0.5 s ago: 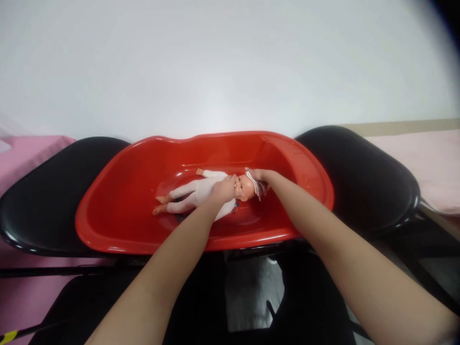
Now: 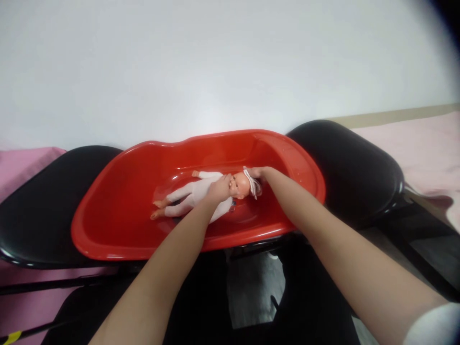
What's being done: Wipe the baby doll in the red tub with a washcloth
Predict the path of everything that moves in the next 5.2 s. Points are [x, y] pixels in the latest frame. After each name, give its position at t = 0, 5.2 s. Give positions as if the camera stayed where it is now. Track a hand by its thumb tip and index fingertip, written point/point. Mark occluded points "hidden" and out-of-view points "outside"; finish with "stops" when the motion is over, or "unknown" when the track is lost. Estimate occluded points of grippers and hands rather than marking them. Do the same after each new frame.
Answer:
right hand: [239, 164]/[241, 181] [244, 175]/[250, 186]

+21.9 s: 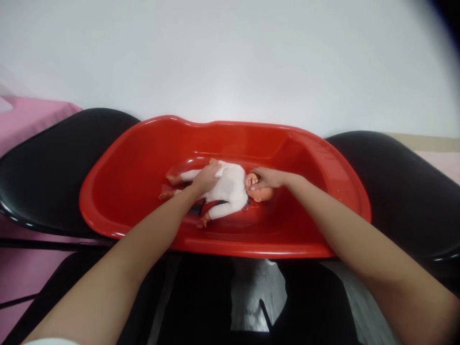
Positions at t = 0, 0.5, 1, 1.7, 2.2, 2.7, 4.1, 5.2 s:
white washcloth: hidden [203, 172] [211, 162] [219, 170] [199, 171] hidden [193, 173] [249, 166]
right hand: [251, 190]/[248, 180] [245, 182]/[247, 180] [245, 174]/[247, 177] [244, 179]/[246, 180] [244, 179]/[246, 180] [244, 179]/[246, 181] [244, 181]/[246, 182] [254, 167]/[258, 178]

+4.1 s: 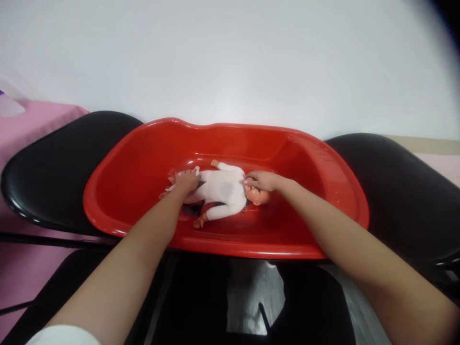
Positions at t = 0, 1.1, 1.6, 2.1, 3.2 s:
white washcloth: [194, 173] [248, 168] [234, 169] [229, 161] hidden
left hand: [201, 173]/[198, 168] [248, 167]/[248, 169] [237, 172]/[240, 168] [230, 160]/[230, 153] unknown
right hand: [243, 182]/[246, 183] [253, 168]/[258, 179] [249, 173]/[256, 183] [248, 175]/[253, 184] [247, 177]/[251, 183]

